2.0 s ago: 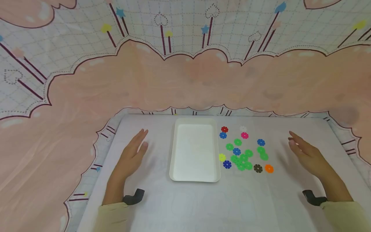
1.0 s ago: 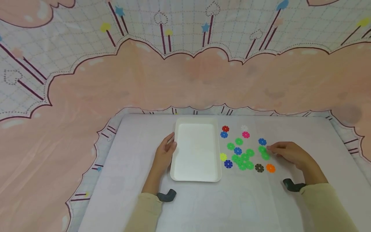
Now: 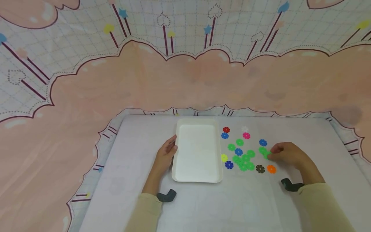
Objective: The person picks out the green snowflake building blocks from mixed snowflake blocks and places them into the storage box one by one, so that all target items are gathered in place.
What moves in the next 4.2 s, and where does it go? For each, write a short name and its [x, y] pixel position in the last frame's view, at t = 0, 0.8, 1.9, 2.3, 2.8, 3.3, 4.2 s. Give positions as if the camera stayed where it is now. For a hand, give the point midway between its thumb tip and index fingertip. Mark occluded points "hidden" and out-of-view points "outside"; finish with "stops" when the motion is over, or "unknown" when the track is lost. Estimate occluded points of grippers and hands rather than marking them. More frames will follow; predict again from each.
green snowflake block: [267, 155] [240, 139] [193, 130] [186, 131] stops
right hand: [264, 155] [235, 138] [191, 130] [184, 130] stops

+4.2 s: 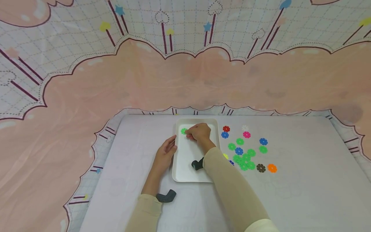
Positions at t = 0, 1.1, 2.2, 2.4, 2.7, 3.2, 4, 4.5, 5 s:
right hand: [184, 131] [188, 134] [238, 138] [248, 139] [258, 142] [262, 146] stops

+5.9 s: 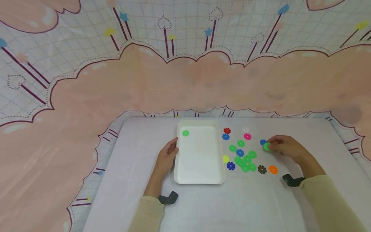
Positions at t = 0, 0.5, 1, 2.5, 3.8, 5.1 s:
green snowflake block: [267, 147] [254, 142] [237, 137] [195, 133] stops
right hand: [262, 144] [248, 139] [231, 135] [192, 132] stops

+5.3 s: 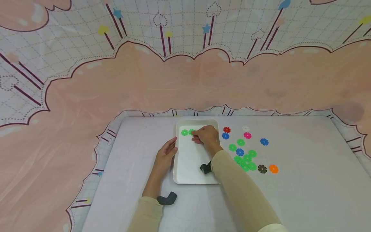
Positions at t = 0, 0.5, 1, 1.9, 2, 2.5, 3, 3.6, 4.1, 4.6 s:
right hand: [191, 133] [190, 133] [193, 131] [227, 140] [230, 142] [244, 147] [247, 153] stops

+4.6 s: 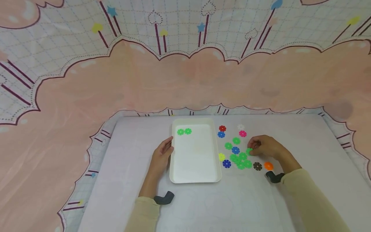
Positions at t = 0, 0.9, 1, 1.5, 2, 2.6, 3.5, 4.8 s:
green snowflake block: [249, 151] [243, 147] [238, 145] [222, 141] [207, 137] [191, 136] [182, 139] [180, 139]
right hand: [244, 150] [239, 145] [235, 143] [220, 140] [205, 137] [188, 135] [182, 138] [182, 137]

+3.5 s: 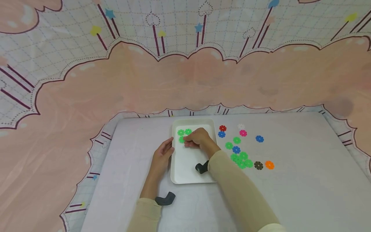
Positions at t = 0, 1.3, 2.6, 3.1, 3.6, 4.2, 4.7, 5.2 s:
right hand: [182, 139] [182, 137] [181, 138] [185, 134] [205, 133] [226, 136] [233, 137] [233, 140]

